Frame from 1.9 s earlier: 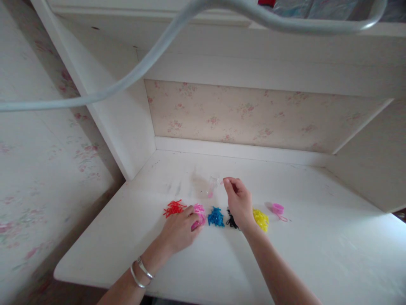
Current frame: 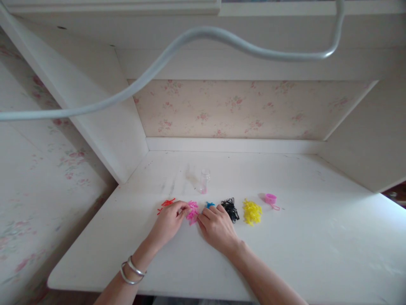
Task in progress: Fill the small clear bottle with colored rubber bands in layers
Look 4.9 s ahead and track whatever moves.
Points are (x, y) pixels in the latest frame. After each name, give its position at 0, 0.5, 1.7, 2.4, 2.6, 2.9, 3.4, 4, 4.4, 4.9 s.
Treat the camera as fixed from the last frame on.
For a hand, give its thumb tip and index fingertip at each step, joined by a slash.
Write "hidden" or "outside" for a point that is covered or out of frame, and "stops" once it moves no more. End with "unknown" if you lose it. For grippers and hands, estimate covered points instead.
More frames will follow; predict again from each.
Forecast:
pink rubber band: hidden (191, 204) (199, 169) hidden hidden hidden hidden hidden hidden hidden
pink rubber band: hidden hidden hidden (197, 213) (202, 195) (207, 169) (205, 169) hidden hidden hidden
pink rubber band: hidden hidden hidden hidden hidden hidden hidden hidden (195, 192) (206, 170)
pink rubber band: hidden hidden hidden hidden hidden hidden hidden (193, 226) (193, 226) (196, 216)
left hand: (189, 208)/(190, 210) (189, 206)/(191, 204) (197, 170)/(200, 168) (187, 220)/(185, 223) (187, 225)/(186, 224) (184, 223)/(183, 228) (184, 224)/(187, 227) (185, 216)/(187, 220) (196, 191)/(196, 196) (204, 166)/(206, 168)
right hand: (199, 218)/(202, 223) (201, 218)/(203, 222) (200, 221)/(204, 225) (201, 213)/(198, 215) (207, 198)/(204, 199) (211, 170)/(209, 171) (210, 169)/(208, 170) (198, 223)/(195, 224) (203, 229)/(204, 232) (201, 224)/(197, 221)

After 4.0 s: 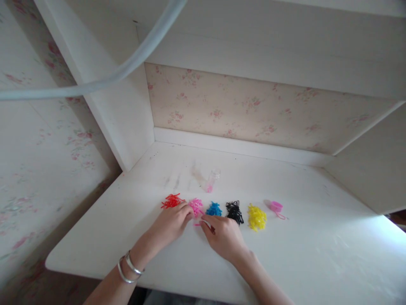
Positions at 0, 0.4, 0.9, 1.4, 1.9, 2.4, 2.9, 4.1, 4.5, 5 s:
pink rubber band: hidden (207, 191) (217, 169) hidden hidden hidden hidden hidden hidden hidden
pink rubber band: (197, 225) (197, 225) (203, 215) (209, 208) (222, 172) (220, 170) hidden hidden hidden hidden
pink rubber band: hidden hidden hidden hidden hidden hidden hidden hidden (216, 200) (224, 170)
left hand: (191, 213)/(193, 217) (209, 190)/(207, 195) (217, 165)/(217, 168) (202, 185)/(202, 186) (187, 210)/(187, 213) (184, 210)/(186, 213) (185, 203)/(188, 205) (215, 169)/(217, 170) (204, 192)/(205, 195) (198, 213)/(196, 216)
right hand: (204, 222)/(201, 222) (208, 228)/(208, 232) (208, 223)/(203, 220) (215, 213)/(210, 210) (228, 174)/(225, 173) (224, 171)/(221, 169) (208, 212)/(206, 213) (211, 215)/(208, 217) (222, 205)/(215, 204) (231, 172)/(225, 173)

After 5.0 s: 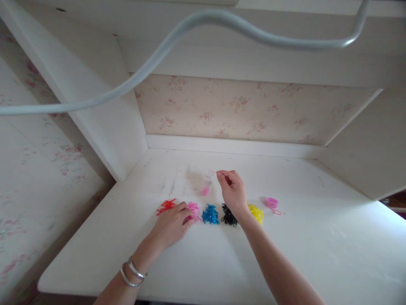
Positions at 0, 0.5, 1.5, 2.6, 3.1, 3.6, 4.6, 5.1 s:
pink rubber band: hidden hidden hidden hidden (218, 186) (209, 170) hidden hidden
left hand: (193, 217)/(191, 221) (191, 217)/(191, 219) (194, 217)/(195, 218) (208, 168)/(209, 171) (193, 209)/(194, 215) (184, 228)/(187, 229) (189, 227)/(192, 231) (190, 229)/(191, 233)
right hand: (221, 173)/(216, 175) (217, 175)/(213, 176) (202, 220)/(201, 223) (206, 218)/(204, 220) (223, 191)/(219, 190) (214, 172)/(211, 173) unknown

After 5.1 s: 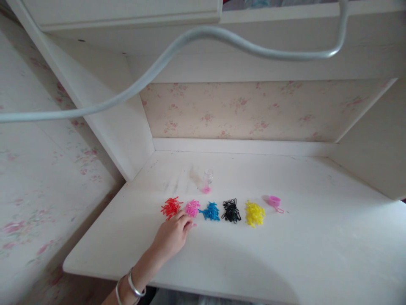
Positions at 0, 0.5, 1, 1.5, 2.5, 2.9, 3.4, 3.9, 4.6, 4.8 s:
pink rubber band: hidden (199, 179) (209, 163) (209, 165) (209, 170) (209, 171) hidden hidden hidden hidden
pink rubber band: (194, 225) (194, 225) hidden hidden hidden hidden hidden (199, 213) (202, 200) (211, 183)
left hand: (190, 223)/(192, 227) (197, 180)/(197, 181) (206, 162)/(207, 163) (206, 165)/(208, 166) (207, 170)/(209, 172) (205, 170)/(208, 172) (197, 180)/(200, 181) (193, 213)/(197, 213) (189, 207)/(192, 210) (189, 206)/(193, 209)

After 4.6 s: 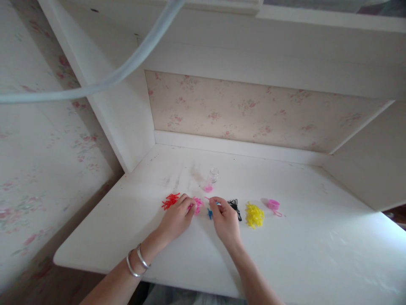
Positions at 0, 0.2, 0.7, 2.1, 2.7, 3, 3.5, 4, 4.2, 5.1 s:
pink rubber band: (207, 199) (217, 182) (218, 168) hidden hidden hidden hidden hidden hidden hidden
pink rubber band: hidden hidden hidden (205, 188) (218, 169) (217, 169) (217, 169) (218, 170) (219, 170) hidden
left hand: (195, 205)/(197, 208) (195, 203)/(197, 207) (194, 204)/(196, 208) (204, 189)/(202, 193) (220, 168)/(216, 170) (219, 169)/(215, 170) (219, 168)/(216, 170) (219, 170)/(218, 170) (220, 170)/(219, 170) (207, 180)/(206, 181)
right hand: (212, 200)/(209, 201) (222, 185)/(219, 187) (221, 170)/(220, 171) (207, 206)/(208, 212) (210, 204)/(211, 210) (210, 205)/(210, 211) (210, 205)/(210, 211) (210, 206)/(210, 211) (210, 206)/(211, 211) (214, 202)/(211, 206)

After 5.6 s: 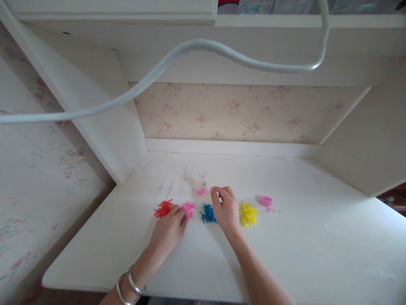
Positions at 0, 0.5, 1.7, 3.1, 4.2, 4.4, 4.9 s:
pink rubber band: (211, 186) (208, 175) (205, 173) hidden hidden hidden hidden
pink rubber band: hidden hidden hidden hidden (200, 202) (206, 189) (206, 170)
left hand: (186, 218)/(187, 219) (183, 212)/(187, 215) (183, 213)/(187, 215) (194, 177)/(196, 178) (188, 192)/(191, 193) (185, 212)/(186, 215) (185, 216)/(186, 218)
right hand: (215, 190)/(210, 190) (213, 177)/(208, 178) (209, 174)/(206, 175) (194, 219)/(198, 223) (204, 206)/(202, 209) (212, 192)/(207, 194) (211, 172)/(208, 171)

